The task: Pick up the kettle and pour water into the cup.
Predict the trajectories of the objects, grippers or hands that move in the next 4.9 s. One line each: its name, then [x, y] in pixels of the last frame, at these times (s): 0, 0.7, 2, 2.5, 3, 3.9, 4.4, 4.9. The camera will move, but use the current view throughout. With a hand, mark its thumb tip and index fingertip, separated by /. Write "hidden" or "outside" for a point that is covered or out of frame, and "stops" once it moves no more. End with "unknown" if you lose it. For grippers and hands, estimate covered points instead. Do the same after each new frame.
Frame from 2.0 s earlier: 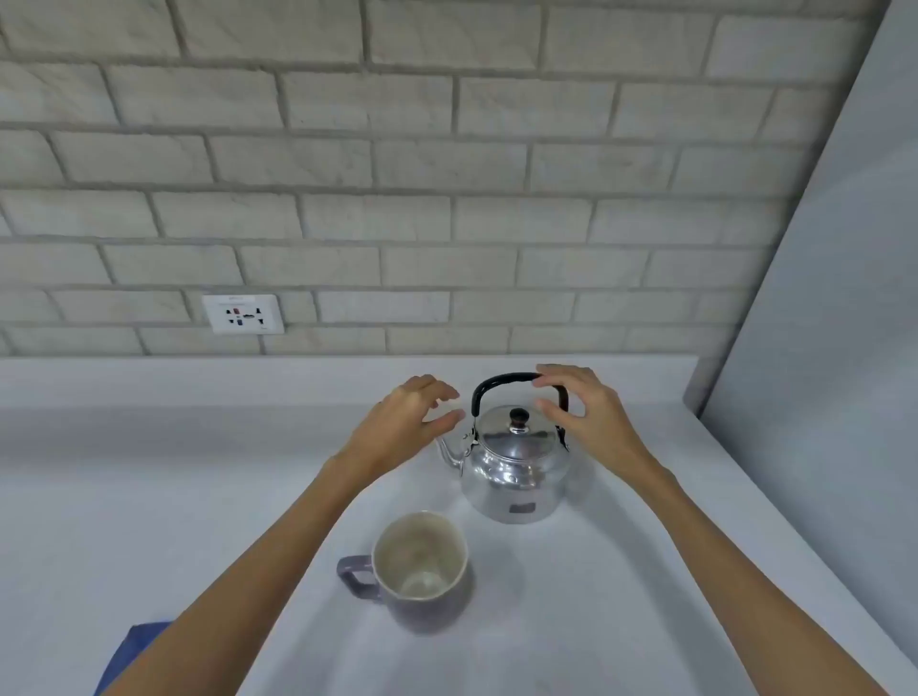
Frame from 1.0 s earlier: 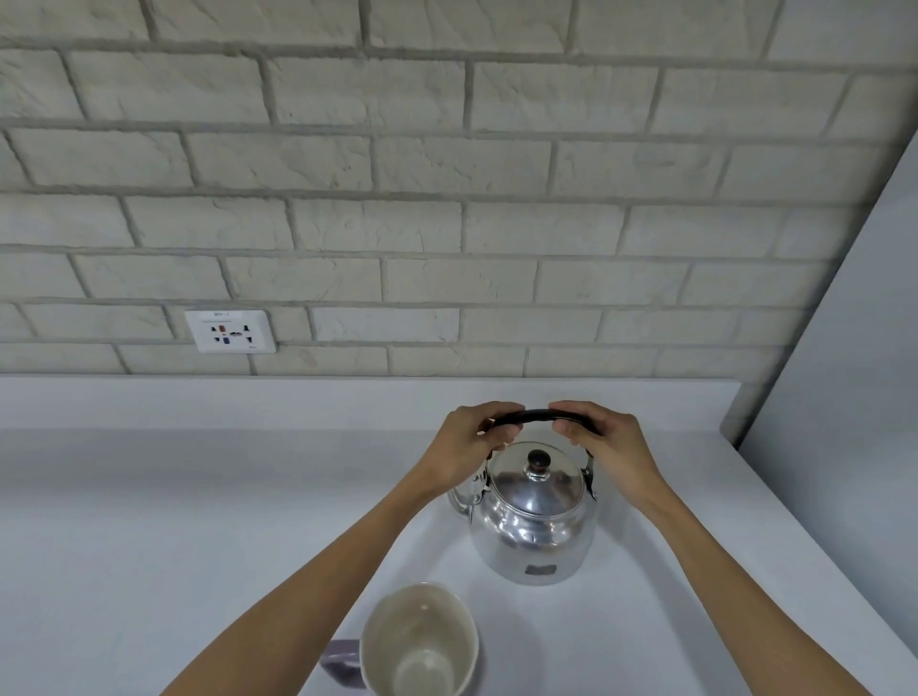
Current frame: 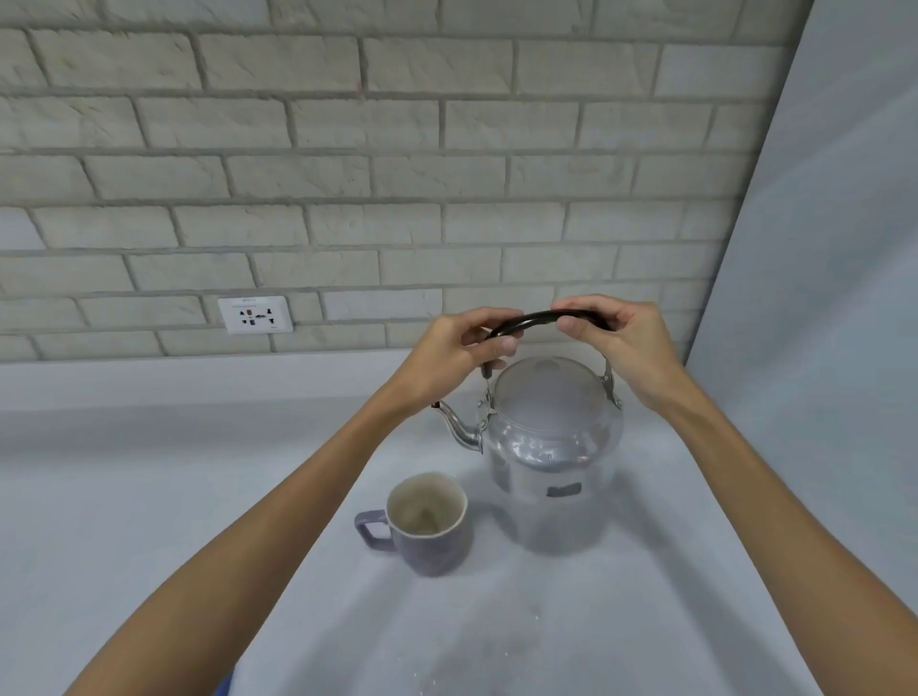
silver kettle with black handle: [551, 431] [555, 483] [568, 467] [576, 461] [583, 455] [589, 442] [587, 441] [562, 484]
left hand: [514, 344]/[519, 313] [429, 560]/[414, 464] [435, 559]/[422, 475] [435, 561]/[424, 477] [435, 562]/[424, 479] [435, 559]/[422, 477] [434, 560]/[422, 478] [435, 566]/[414, 458]
right hand: [556, 322]/[555, 303] [526, 379]/[520, 361] [512, 385]/[503, 366] [515, 380]/[505, 362] [514, 375]/[505, 359] [508, 370]/[496, 352] [501, 368]/[489, 352] [531, 390]/[520, 376]

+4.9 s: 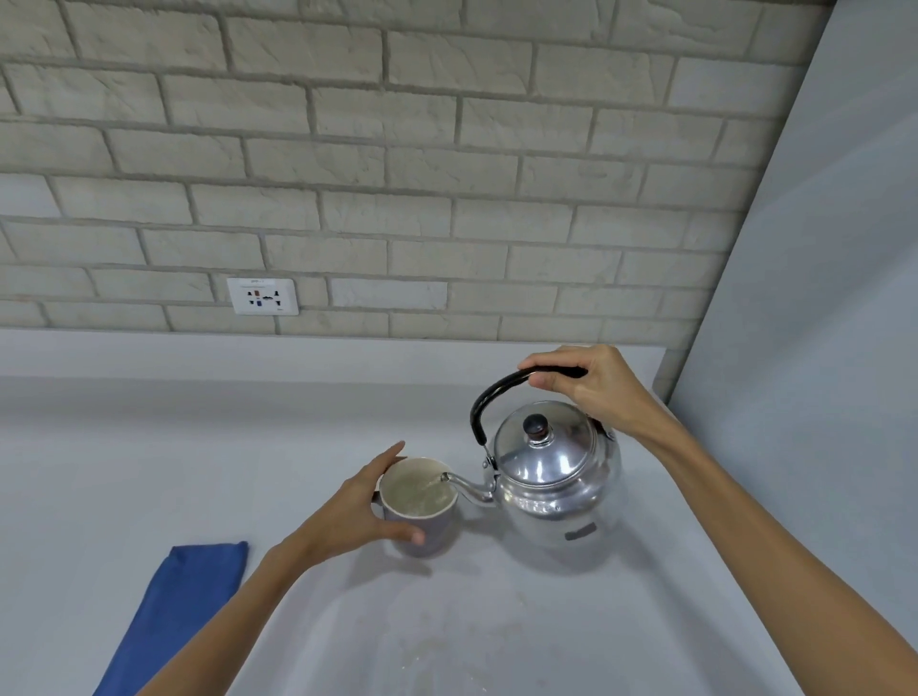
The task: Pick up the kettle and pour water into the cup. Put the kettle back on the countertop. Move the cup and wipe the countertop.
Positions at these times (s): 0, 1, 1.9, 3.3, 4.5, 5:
silver kettle with black handle: [554, 474] [517, 450] [502, 447] [494, 455] stops
folded blue cloth: [175, 619] [175, 619] [175, 619] [190, 644] [358, 667] [353, 669]
left hand: [427, 544]/[411, 441] [500, 370]/[507, 361] [486, 376]/[489, 359] [167, 658]/[142, 606] outside/[314, 692] [282, 594]/[288, 556]
right hand: [530, 380]/[519, 366] [538, 369]/[533, 351] [519, 372]/[513, 359] [246, 569]/[253, 561] [377, 589]/[359, 576] [321, 602]/[341, 552]

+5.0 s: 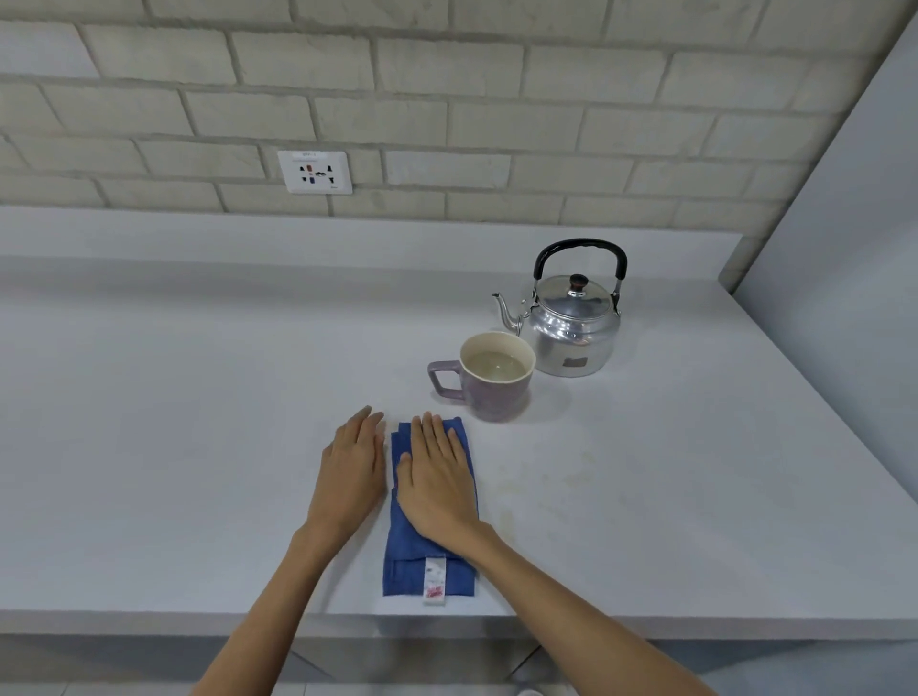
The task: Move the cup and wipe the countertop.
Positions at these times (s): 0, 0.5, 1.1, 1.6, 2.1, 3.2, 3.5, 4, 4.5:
folded blue cloth: [430, 509] [502, 553] [489, 534] [594, 516] [583, 555] [569, 575] [616, 563] [431, 527] [355, 496]
left hand: [375, 443]/[375, 414] [402, 454]/[384, 419] [403, 455]/[384, 419] [402, 456]/[383, 420] [402, 455]/[385, 420] [401, 455]/[384, 420] [401, 456]/[384, 420] [385, 455]/[383, 432] [341, 506]/[325, 466]
right hand: [410, 451]/[422, 413] [473, 502]/[467, 458] [454, 493]/[448, 452] [560, 474]/[555, 432] [546, 520]/[537, 474] [544, 569]/[525, 516] [579, 525]/[568, 476] [398, 478]/[410, 431] [351, 432]/[352, 399]

